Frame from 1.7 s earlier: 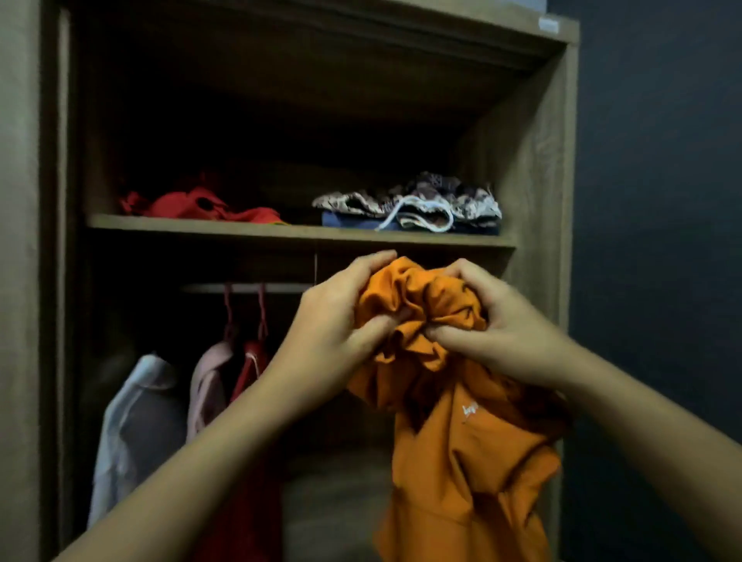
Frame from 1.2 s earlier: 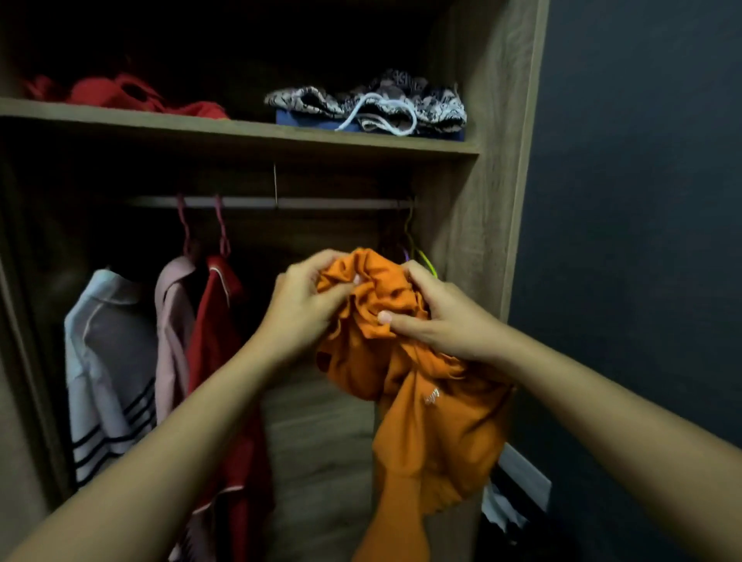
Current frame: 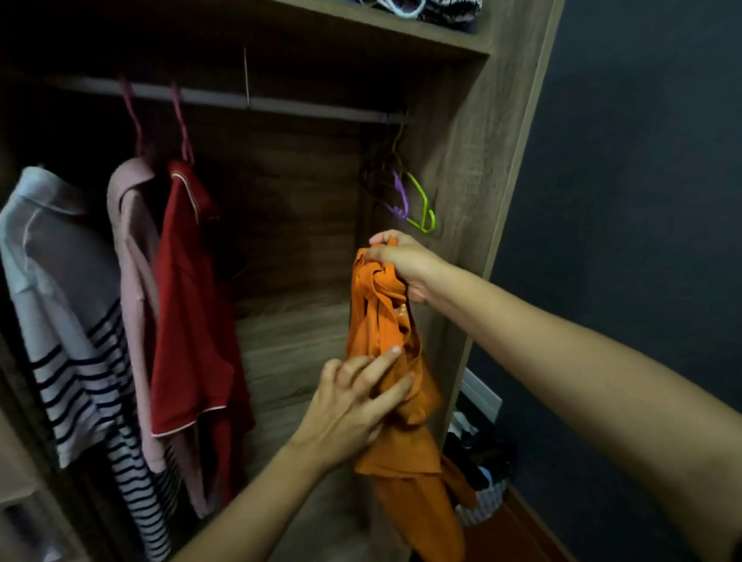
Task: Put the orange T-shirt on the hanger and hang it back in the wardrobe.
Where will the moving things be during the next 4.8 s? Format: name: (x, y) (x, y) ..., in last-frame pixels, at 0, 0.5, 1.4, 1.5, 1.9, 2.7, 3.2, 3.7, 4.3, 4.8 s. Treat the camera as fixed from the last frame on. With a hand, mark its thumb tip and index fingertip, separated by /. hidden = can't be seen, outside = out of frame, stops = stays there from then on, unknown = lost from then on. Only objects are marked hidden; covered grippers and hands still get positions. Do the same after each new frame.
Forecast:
orange T-shirt: (400, 400) (335, 386) (351, 386) (357, 389) (354, 403) (325, 410) (409, 396) (345, 372) (275, 367) (307, 360)
left hand: (392, 414)/(413, 378) (314, 307)/(329, 294) (310, 274)/(307, 252) (295, 281)/(308, 260) (266, 287)/(275, 293) (317, 315)/(301, 327) (378, 285)/(383, 275) (281, 201)/(284, 213) (318, 225)/(318, 228) (216, 199)/(213, 216)
right hand: (365, 256)/(369, 243) (381, 299)/(372, 283) (412, 259)/(416, 279) (420, 247)/(424, 271) (418, 263)/(421, 278) (432, 285)/(424, 291) (380, 263)/(374, 251) (433, 317)/(421, 304) (328, 309)/(324, 275) (387, 249)/(374, 256)

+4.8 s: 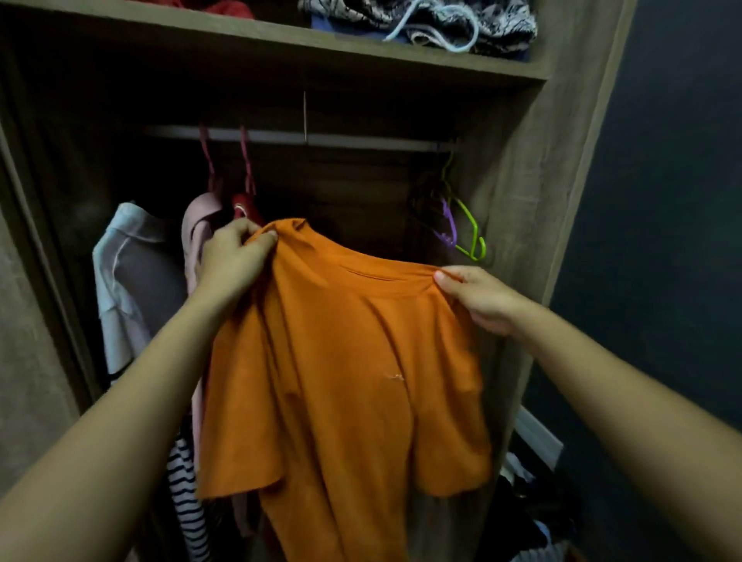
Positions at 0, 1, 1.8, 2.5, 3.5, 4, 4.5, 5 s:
orange T-shirt: (348, 388) (433, 389) (472, 366) (408, 368) (388, 412) (411, 406) (422, 406) (337, 482)
purple hanger: (446, 220) (446, 220) (415, 196) (353, 228) (300, 303) (305, 285) (363, 274) (343, 324)
left hand: (270, 229)/(266, 245) (378, 237)/(376, 233) (419, 203)/(415, 213) (333, 269)/(338, 281) (241, 364)/(247, 387) (306, 438)/(299, 408) (263, 422)/(269, 418) (257, 352)/(246, 302)
right hand: (432, 278)/(419, 285) (493, 255)/(446, 251) (490, 259)/(458, 265) (437, 250)/(412, 237) (356, 265)/(360, 244) (372, 237)/(394, 227) (432, 247)/(447, 233) (405, 317)/(404, 320)

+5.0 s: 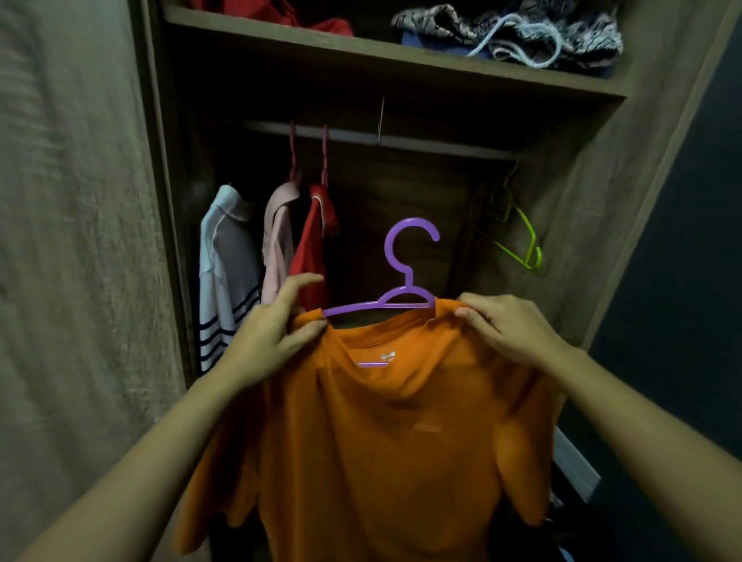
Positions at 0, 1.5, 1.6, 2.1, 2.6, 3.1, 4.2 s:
red polo shirt with white trim: (313, 255) (313, 255) (313, 255) (313, 255) (313, 255) (313, 255) (348, 257)
orange T-shirt: (383, 440) (316, 388) (305, 388) (316, 396) (331, 388) (370, 378) (406, 290)
purple hanger: (406, 304) (323, 227) (315, 229) (341, 249) (359, 240) (400, 251) (401, 171)
left hand: (327, 320)/(324, 277) (240, 246)/(239, 231) (232, 255)/(232, 231) (260, 266)/(261, 239) (254, 251)/(256, 266) (333, 262)/(324, 279) (351, 222)/(344, 191)
right hand: (459, 308)/(456, 313) (465, 291)/(455, 294) (468, 284)/(451, 295) (420, 268)/(414, 282) (429, 255)/(420, 271) (400, 260)/(402, 253) (396, 192)/(393, 177)

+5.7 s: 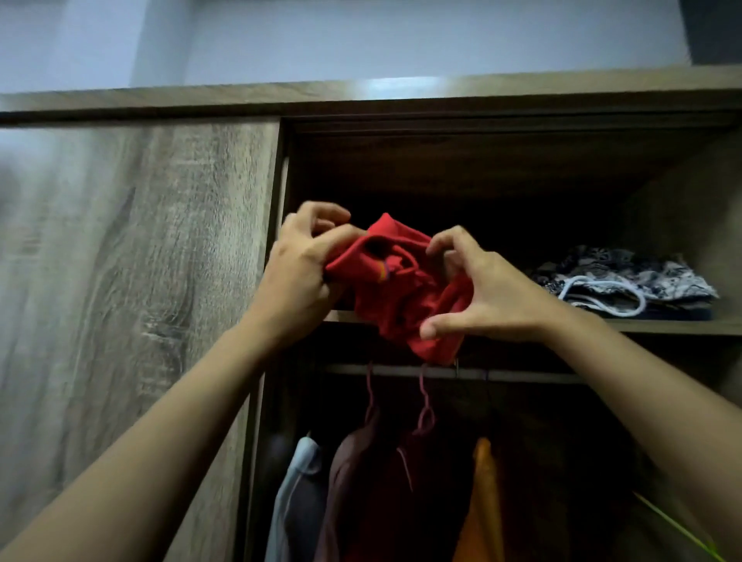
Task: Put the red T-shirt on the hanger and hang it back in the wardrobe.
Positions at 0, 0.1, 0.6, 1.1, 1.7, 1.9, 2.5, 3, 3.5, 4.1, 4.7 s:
red shirt with yellow and blue trim: (400, 287) (401, 288) (521, 420) outside hidden hidden hidden hidden hidden outside outside
left hand: (379, 263)/(379, 237) (386, 242)/(388, 212) (414, 342)/(402, 291) (631, 512)/(557, 462) outside unknown
right hand: (412, 322)/(426, 249) (416, 324)/(433, 218) (593, 357)/(574, 379) outside outside outside outside outside outside outside outside

